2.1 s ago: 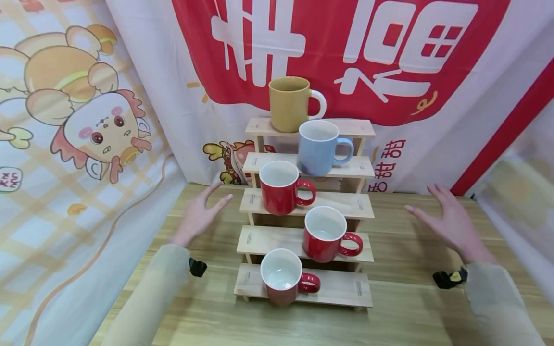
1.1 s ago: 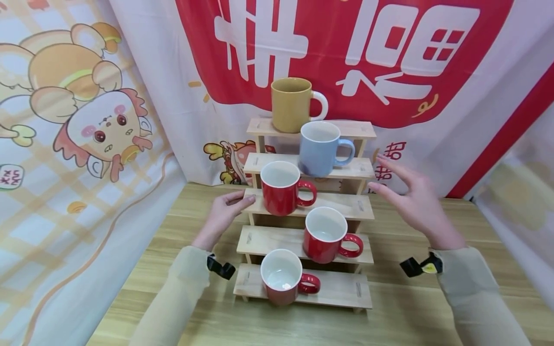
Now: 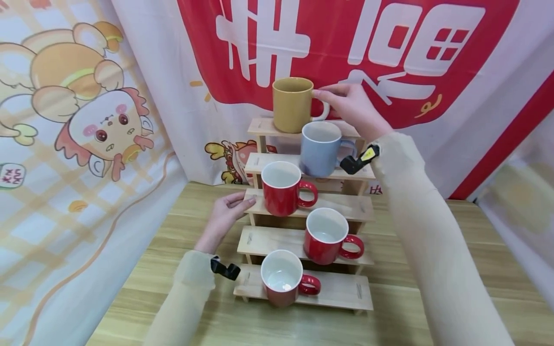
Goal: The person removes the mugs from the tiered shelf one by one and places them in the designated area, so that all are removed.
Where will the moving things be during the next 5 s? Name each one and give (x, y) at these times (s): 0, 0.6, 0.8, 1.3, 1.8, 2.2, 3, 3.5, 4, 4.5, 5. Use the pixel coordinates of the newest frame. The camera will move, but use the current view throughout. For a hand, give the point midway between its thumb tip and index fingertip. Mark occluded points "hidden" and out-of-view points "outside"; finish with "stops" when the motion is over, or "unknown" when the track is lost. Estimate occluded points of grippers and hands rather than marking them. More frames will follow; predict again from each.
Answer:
yellow mug with white handle: (293, 105) (293, 105) (293, 105) (300, 104) (333, 98) (371, 104) (423, 123) (425, 150) (412, 173) (394, 194) (390, 199)
right hand: (311, 93) (310, 102) (310, 102) (317, 99) (349, 96) (390, 99) (444, 123) (444, 154) (428, 179) (407, 196) (400, 201)

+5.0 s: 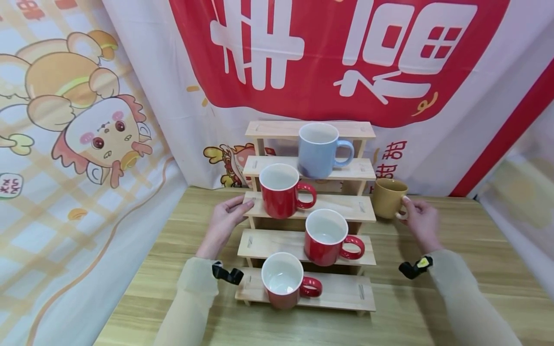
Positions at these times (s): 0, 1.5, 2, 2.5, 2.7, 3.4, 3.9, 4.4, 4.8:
right hand: (399, 200) (399, 199) (396, 164) (360, 150) (351, 141) (335, 139) (335, 142) stops

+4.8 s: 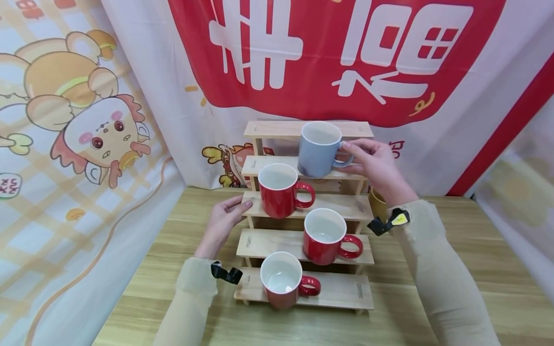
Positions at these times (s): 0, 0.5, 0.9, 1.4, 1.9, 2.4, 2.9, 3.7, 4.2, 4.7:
light blue mug: (319, 149) (334, 147) (345, 151) (362, 154) (385, 161) (418, 170) (442, 186) (433, 211) (425, 206) (422, 202)
right hand: (337, 144) (353, 145) (366, 147) (385, 152) (407, 160) (441, 174) (465, 192) (449, 217) (435, 211) (429, 207)

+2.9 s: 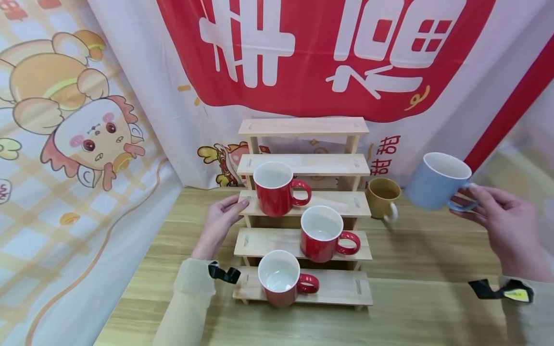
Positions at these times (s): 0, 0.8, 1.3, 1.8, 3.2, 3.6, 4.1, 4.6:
light blue mug: (437, 181) (429, 206) (421, 201) stops
right hand: (461, 186) (446, 212) (432, 206) (426, 202) (425, 208) (436, 200) (438, 178) (410, 166)

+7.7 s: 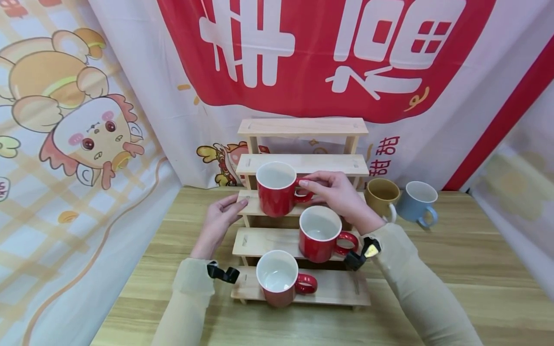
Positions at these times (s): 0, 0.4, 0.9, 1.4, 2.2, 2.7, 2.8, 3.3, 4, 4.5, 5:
red mug with white interior: (276, 188) (278, 188) (287, 183) (309, 176) (350, 170) (368, 177) (373, 178) (385, 185) (404, 198) (422, 203) (440, 206)
right hand: (296, 183) (298, 184) (309, 179) (332, 173) (374, 169) (395, 178) (398, 180) (411, 188) (431, 204) (445, 211) (461, 213)

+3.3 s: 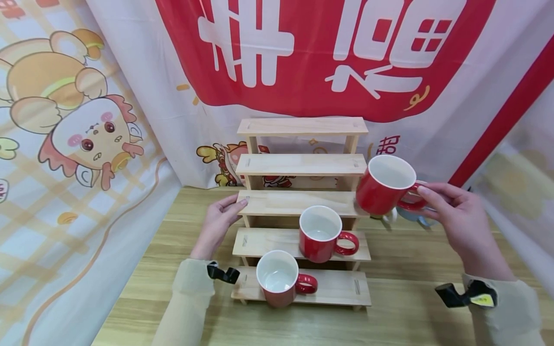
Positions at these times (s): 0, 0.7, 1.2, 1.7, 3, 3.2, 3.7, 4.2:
red mug with white interior: (385, 185) (405, 198) (423, 202) (441, 205) (465, 216) (461, 212) (455, 201) (456, 200)
right hand: (412, 188) (432, 204) (446, 210) (462, 213) (479, 224) (475, 220) (463, 207) (465, 209)

